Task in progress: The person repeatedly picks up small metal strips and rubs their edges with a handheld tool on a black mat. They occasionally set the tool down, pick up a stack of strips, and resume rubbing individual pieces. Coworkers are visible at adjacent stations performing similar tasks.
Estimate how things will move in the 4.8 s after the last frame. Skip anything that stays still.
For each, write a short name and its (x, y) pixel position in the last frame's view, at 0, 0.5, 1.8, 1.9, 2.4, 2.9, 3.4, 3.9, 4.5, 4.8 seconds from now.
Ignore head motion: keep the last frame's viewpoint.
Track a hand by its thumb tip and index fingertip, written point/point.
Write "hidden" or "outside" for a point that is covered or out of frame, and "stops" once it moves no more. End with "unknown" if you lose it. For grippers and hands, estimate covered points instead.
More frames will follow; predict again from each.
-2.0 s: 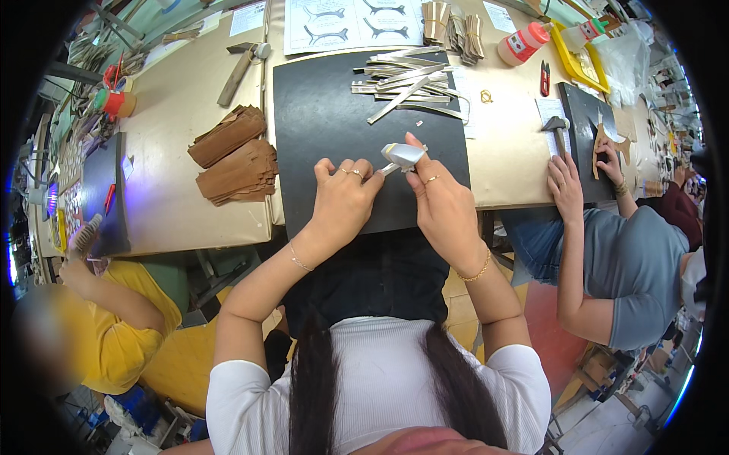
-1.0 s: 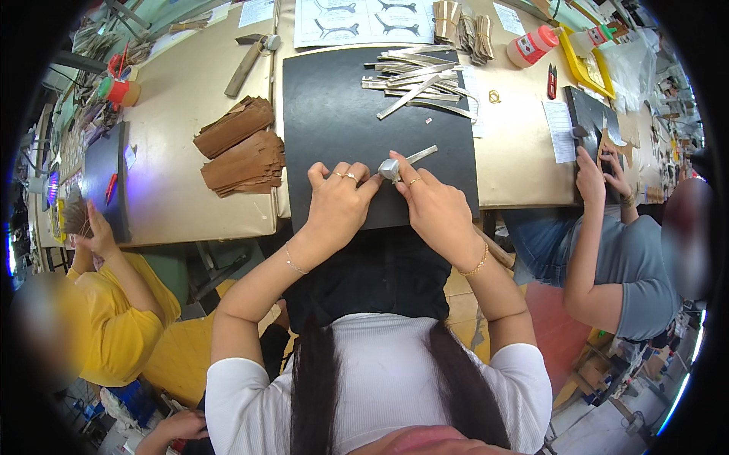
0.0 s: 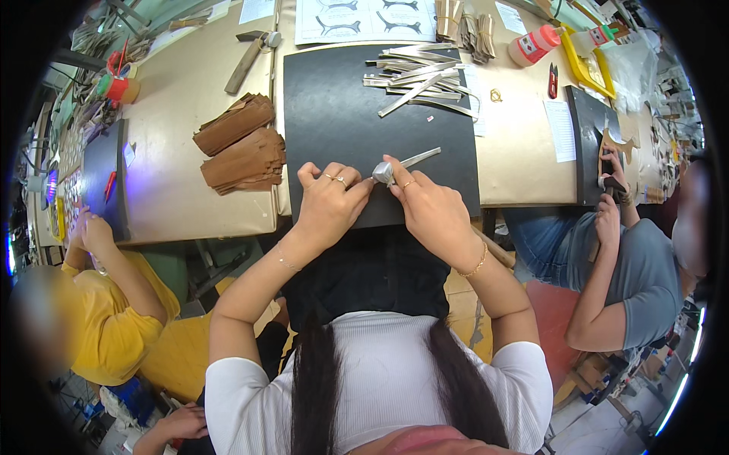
white-headed hammer with wooden handle: (384, 174) (384, 170) (421, 151) (445, 153) (401, 174) (392, 168) (395, 175) stops
narrow folded metallic strip: (404, 164) (373, 177) (386, 160) (393, 160) (341, 101) hidden hidden hidden hidden hidden
bunch of narrow folded metallic strips: (418, 78) (418, 78) (418, 78) (418, 78) (418, 78) (428, 78) (424, 85) (424, 81) (374, 83) (379, 85)
left hand: (365, 191)/(366, 183) (359, 193)/(364, 180) (378, 181)/(374, 166) (378, 174)/(380, 163) (329, 85)/(339, 75) (424, 106)/(426, 32) (402, 99)/(408, 67) (407, 96)/(411, 74) (399, 91)/(390, 85) (403, 92)/(396, 82)
right hand: (394, 188)/(390, 154) (395, 187)/(390, 154) (413, 174)/(419, 131) (435, 177)/(442, 138) (399, 188)/(395, 168) (387, 187)/(382, 170) (390, 195)/(389, 171) (419, 176)/(420, 153) (418, 112)/(423, 71) (356, 107)/(351, 52)

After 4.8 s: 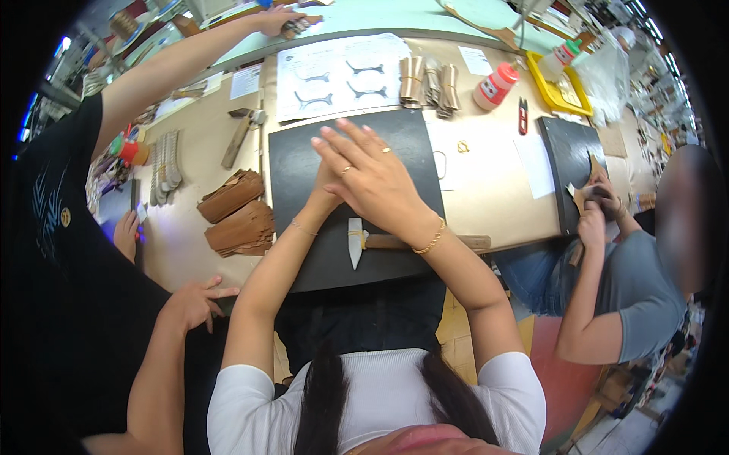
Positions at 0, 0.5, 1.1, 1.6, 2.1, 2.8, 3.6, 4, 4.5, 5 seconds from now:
bunch of narrow folded metallic strips: (351, 158) (360, 160) (352, 163) (378, 176) (391, 188) (362, 201) (365, 183) (403, 206) (366, 197) (331, 188)
yellow rubber band: hidden hidden hidden (451, 176) (454, 189) (407, 224) (431, 180) (410, 202) (395, 251) (400, 198)
left hand: (373, 162)/(367, 153) (380, 166)/(374, 160) (383, 171)/(373, 185) (411, 193)/(395, 208) (428, 206)/(420, 212) (386, 226)/(377, 227) (391, 212)/(382, 200) (399, 240)/(385, 175) (383, 269)/(395, 215) (346, 213)/(346, 200)
right hand: (326, 186)/(315, 138) (447, 149)/(445, 137) (454, 150)/(456, 151) (432, 192)/(439, 174) (431, 227)/(426, 165) (413, 290)/(404, 281) (472, 187)/(463, 157) (412, 245)/(430, 165) (382, 302)/(362, 261) (487, 215)/(484, 225)

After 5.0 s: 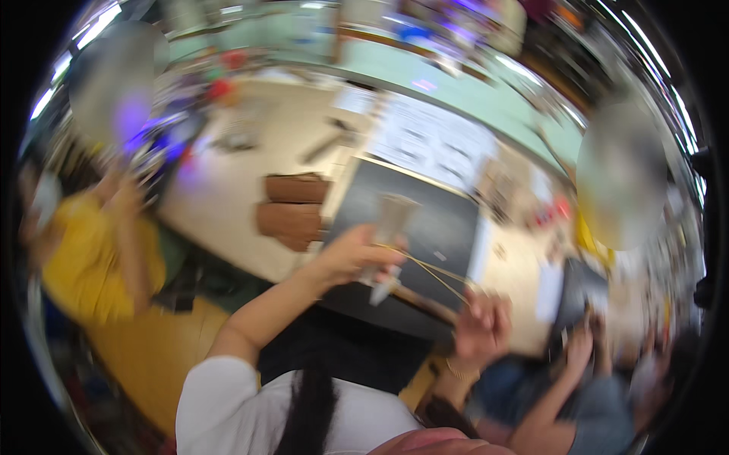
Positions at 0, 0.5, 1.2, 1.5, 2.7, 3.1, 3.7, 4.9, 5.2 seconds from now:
bunch of narrow folded metallic strips: (390, 232) (400, 279) (377, 297) (377, 297) (382, 184) (405, 140) (407, 127) stops
yellow rubber band: (431, 270) (440, 305) (371, 296) (372, 296) (373, 185) (386, 163) (408, 128) stops
bundle of wide tan strips: (487, 179) (487, 179) (487, 179) (487, 179) (487, 179) (487, 179) (474, 172) (399, 280) (393, 271)
yellow rubber band: hidden (485, 173) (485, 173) (485, 173) (485, 173) (485, 173) hidden (390, 278) (390, 265)
left hand: (397, 258)/(400, 248) (407, 300)/(410, 235) (372, 310)/(404, 255) (372, 310)/(404, 257) (371, 201)/(373, 182) (427, 135)/(426, 102) (472, 183)/(459, 174) (398, 296)/(405, 266) (395, 283)/(402, 256)
right hand: (502, 311)/(497, 317) (423, 326)/(470, 266) (390, 306)/(403, 294) (383, 310)/(403, 292) (424, 287)/(424, 283) (417, 287)/(418, 286) (373, 292)/(388, 278) (496, 259)/(481, 266) (422, 320)/(430, 308)

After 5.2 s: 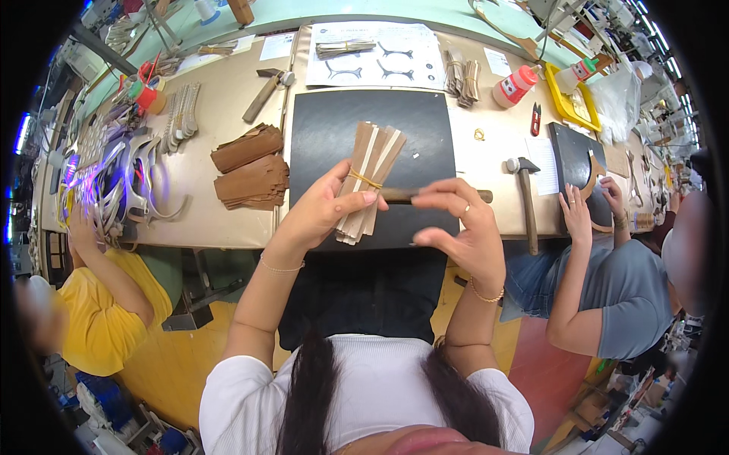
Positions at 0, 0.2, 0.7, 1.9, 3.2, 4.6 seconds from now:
white-headed hammer with wooden handle: (396, 196) (396, 196) (396, 196) (396, 196) (330, 189) (401, 197)
bundle of wide tan strips: (368, 182) (374, 184) (377, 197) (338, 148) (363, 103) (336, 106)
yellow rubber band: (366, 180) (373, 182) (385, 193) hidden (475, 149) (475, 149)
left hand: (374, 194)/(375, 166) (382, 197)/(384, 172) (385, 219)/(383, 187) (340, 160)/(339, 142) (358, 107)/(357, 103) (394, 188)/(396, 180)
right hand: (417, 225)/(421, 210) (396, 198)/(400, 186) (410, 193)/(415, 190) (482, 150)/(482, 145) (391, 205)/(389, 185) (443, 203)/(442, 189)

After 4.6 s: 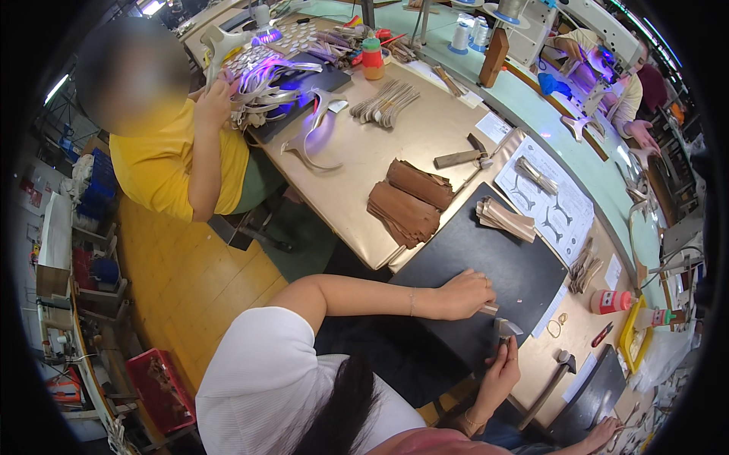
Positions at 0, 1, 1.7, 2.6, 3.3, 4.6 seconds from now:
white-headed hammer with wooden handle: (507, 329) (510, 314) (514, 308) (516, 305) (512, 303) (498, 300)
tan strip with pale stripe: (487, 308) (486, 308) (483, 309) (484, 307) (479, 306) (466, 303)
left hand: (484, 307)/(489, 303) (473, 304)/(487, 304) (470, 304)/(486, 308) (468, 303)/(479, 303) (463, 302)/(471, 302) (448, 303)/(461, 300)
right hand: (504, 346)/(510, 335) (497, 332)/(506, 320) (499, 326)/(509, 313) (499, 324)/(511, 308) (495, 324)/(509, 306) (483, 324)/(497, 301)

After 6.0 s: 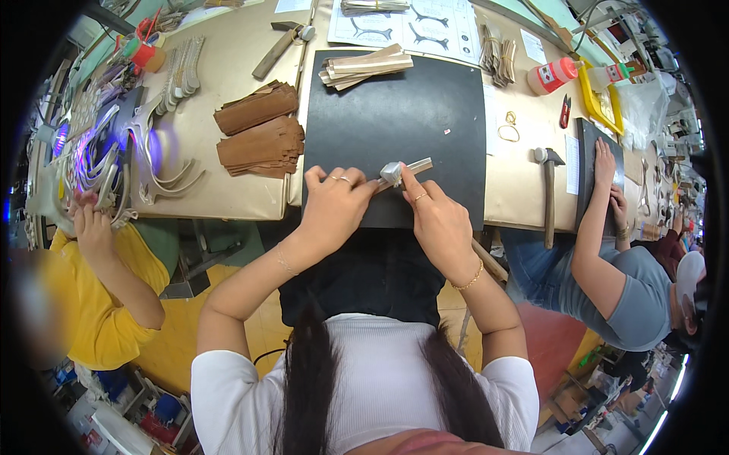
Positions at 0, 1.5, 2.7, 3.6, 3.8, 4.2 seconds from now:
white-headed hammer with wooden handle: (393, 174) (365, 187) (480, 178) (438, 174) (440, 173) (436, 164)
tan strip with pale stripe: (379, 184) (384, 183) (396, 177) (414, 173) stops
left hand: (365, 196)/(373, 186) (358, 203)/(351, 202) (390, 171)/(382, 161) (403, 181)/(411, 175) stops
right hand: (408, 195)/(401, 164) (389, 207)/(372, 173) (482, 201)/(485, 180) (446, 195)/(448, 169) (449, 194)/(451, 168) (445, 189)/(448, 158)

